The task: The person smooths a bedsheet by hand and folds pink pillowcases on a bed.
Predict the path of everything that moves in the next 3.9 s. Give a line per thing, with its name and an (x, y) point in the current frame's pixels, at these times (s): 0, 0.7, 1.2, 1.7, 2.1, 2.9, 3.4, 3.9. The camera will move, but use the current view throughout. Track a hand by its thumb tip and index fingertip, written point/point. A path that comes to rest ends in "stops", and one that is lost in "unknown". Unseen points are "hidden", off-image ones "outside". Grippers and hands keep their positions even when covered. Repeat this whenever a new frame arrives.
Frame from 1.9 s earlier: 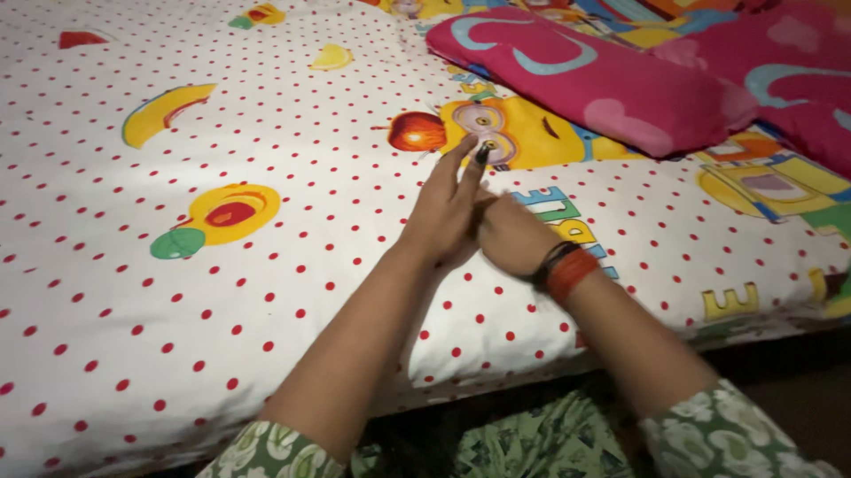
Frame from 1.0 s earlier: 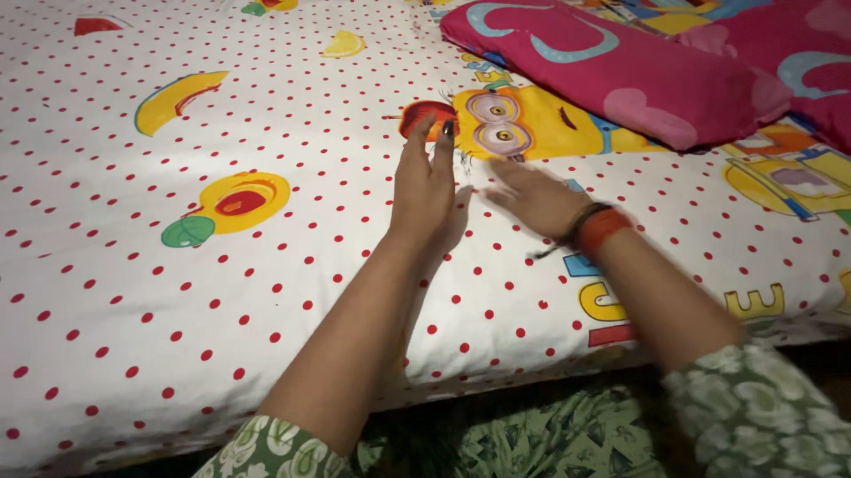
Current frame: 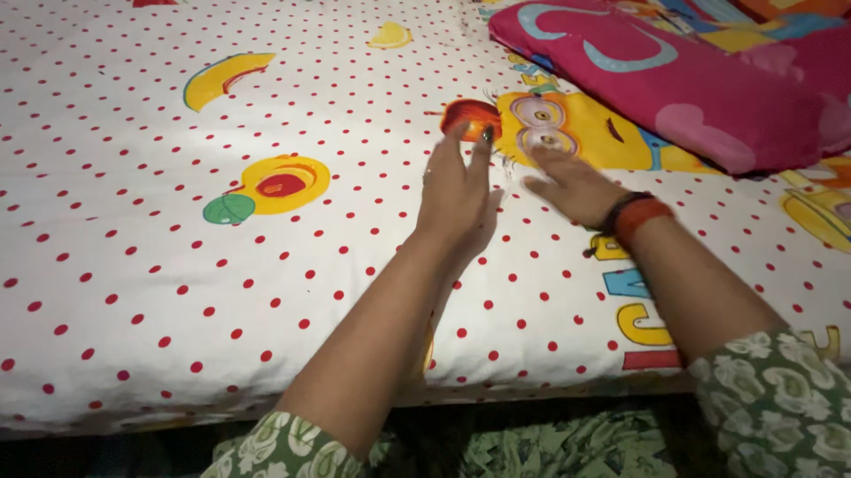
left hand: (495, 172)/(476, 136) (394, 112)/(399, 119) (423, 150)/(401, 115) (312, 86)/(303, 102) (364, 86)/(327, 87) (292, 82)/(307, 97) (285, 80)/(292, 85) (292, 80)/(287, 82)
right hand: (524, 186)/(525, 160) (418, 222)/(403, 190) (497, 101)/(500, 85) (458, 125)/(444, 108) (425, 110)/(422, 81) (409, 116)/(404, 105) (431, 83)/(442, 66) (337, 158)/(323, 144)

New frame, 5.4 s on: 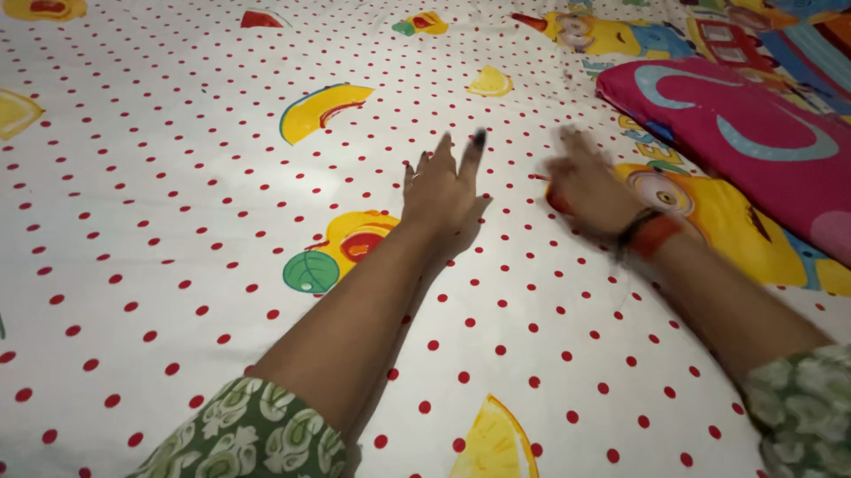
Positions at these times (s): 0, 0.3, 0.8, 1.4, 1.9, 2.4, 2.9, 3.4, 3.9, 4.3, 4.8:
left hand: (489, 188)/(462, 129) (494, 155)/(458, 150) (498, 162)/(463, 152) (500, 182)/(474, 150) (497, 192)/(484, 177) (491, 202)/(493, 172) (554, 210)/(511, 168) (670, 275)/(642, 226) (686, 286)/(668, 239) (691, 278)/(656, 209) (528, 168)/(487, 144)
right hand: (553, 180)/(551, 168) (495, 222)/(498, 186) (550, 195)/(562, 148) (596, 197)/(618, 168) (514, 244)/(518, 198) (736, 234)/(736, 211) (657, 261)/(654, 235) (726, 290)/(722, 249) (799, 284)/(800, 258) (846, 294)/(849, 285) (571, 237)/(572, 196)

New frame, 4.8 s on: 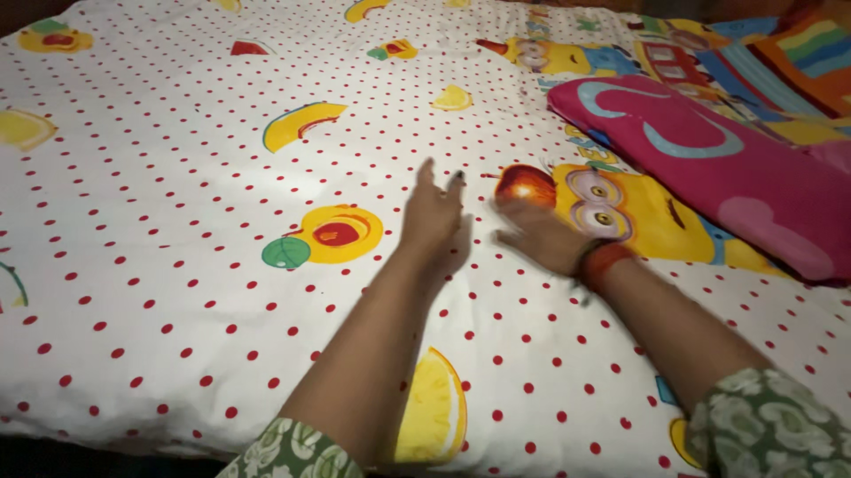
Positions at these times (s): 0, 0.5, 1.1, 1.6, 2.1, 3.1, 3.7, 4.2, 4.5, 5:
left hand: (459, 181)/(428, 163) (483, 225)/(468, 175) (446, 165)/(424, 159) (383, 134)/(346, 131) (398, 146)/(361, 144) (444, 183)/(412, 166) (437, 249)/(421, 216) (392, 274)/(378, 242) (299, 235)/(279, 194) (244, 228)/(237, 193)
right hand: (502, 239)/(504, 205) (509, 238)/(506, 208) (580, 159)/(583, 159) (386, 242)/(370, 218) (529, 168)/(526, 167) (454, 217)/(441, 198) (484, 227)/(510, 200) (495, 230)/(521, 217) (507, 241)/(539, 220) (483, 244)/(537, 231)

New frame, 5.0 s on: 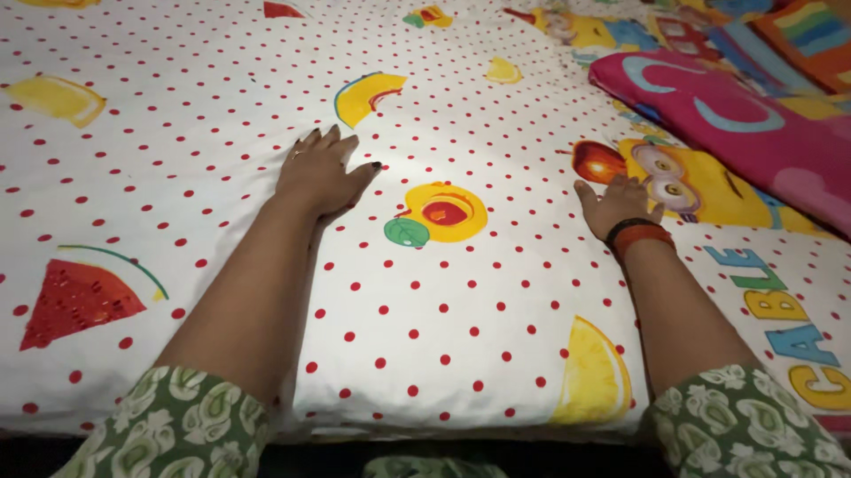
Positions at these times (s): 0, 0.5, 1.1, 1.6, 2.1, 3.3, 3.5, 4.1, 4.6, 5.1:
left hand: (372, 172)/(352, 139) (363, 165)/(354, 138) (283, 114)/(271, 94) (339, 103)/(304, 76) (338, 95)/(308, 65) outside outside outside outside outside
right hand: (579, 186)/(623, 173) (501, 130)/(544, 114) (437, 81)/(450, 62) (431, 89)/(450, 69) (443, 97)/(460, 77) (4, 197)/(7, 170) (201, 149)/(192, 122) (26, 221)/(20, 165) (355, 123)/(394, 104) outside

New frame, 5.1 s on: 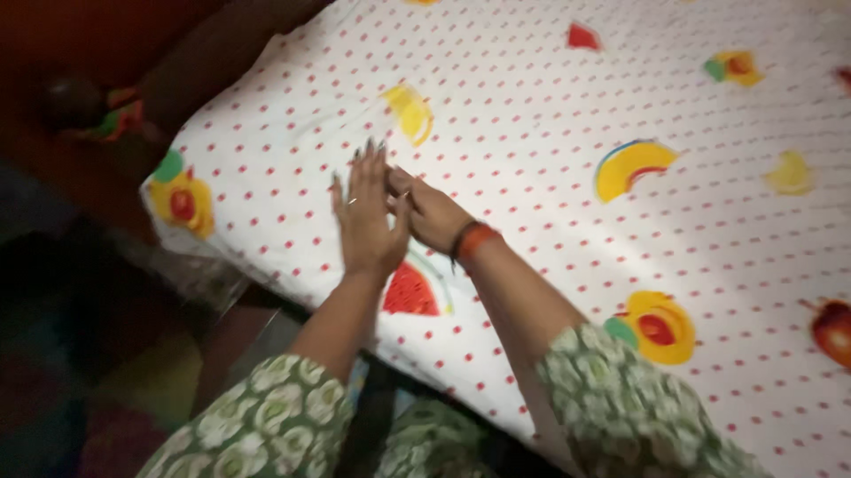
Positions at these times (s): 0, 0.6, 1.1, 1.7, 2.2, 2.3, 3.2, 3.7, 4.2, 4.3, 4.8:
left hand: (402, 195)/(374, 148) (285, 193)/(239, 160) (440, 251)/(419, 204) (370, 204)/(363, 165) (386, 212)/(363, 160) (387, 210)/(359, 159) (384, 205)/(353, 158) (384, 201)/(355, 152) (390, 201)/(363, 154) stops
right hand: (401, 206)/(395, 175) (519, 226)/(548, 187) (519, 241)/(544, 201) (524, 234)/(545, 194) (470, 146)/(517, 123) (385, 166)/(408, 124) (352, 162)/(341, 124) (660, 197)/(687, 188) (396, 240)/(398, 199) (447, 238)/(449, 195) (610, 257)/(651, 235)

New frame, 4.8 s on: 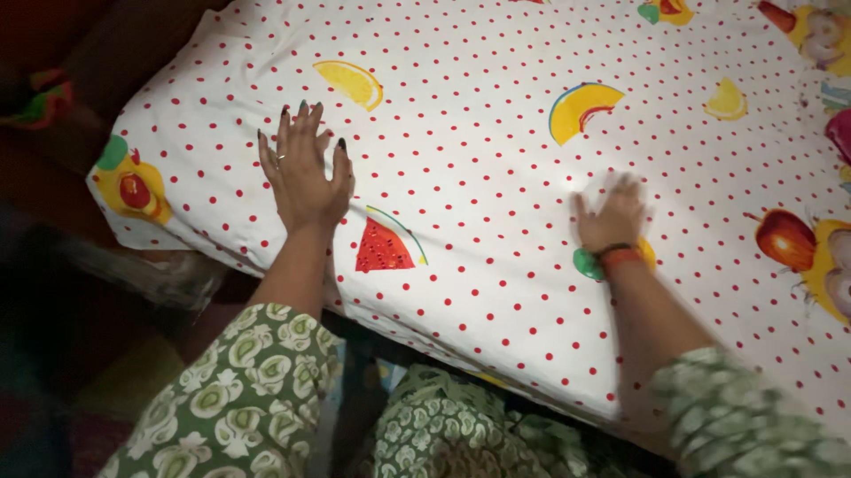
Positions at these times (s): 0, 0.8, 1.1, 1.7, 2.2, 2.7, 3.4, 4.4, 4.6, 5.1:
left hand: (341, 151)/(316, 105) (512, 214)/(517, 184) (522, 214)/(520, 173) (529, 234)/(524, 197) (553, 245)/(543, 207) (547, 248)/(547, 211) (542, 248)/(542, 213) (542, 243)/(544, 217) (543, 237)/(545, 212) (585, 243)/(573, 203)
right hand: (574, 195)/(610, 170) (622, 231)/(668, 213) (491, 231)/(495, 202) (828, 353)/outside (798, 414)/(845, 401) (585, 272)/(613, 242) (623, 289)/(652, 262) (607, 273)/(632, 242) (825, 378)/outside outside

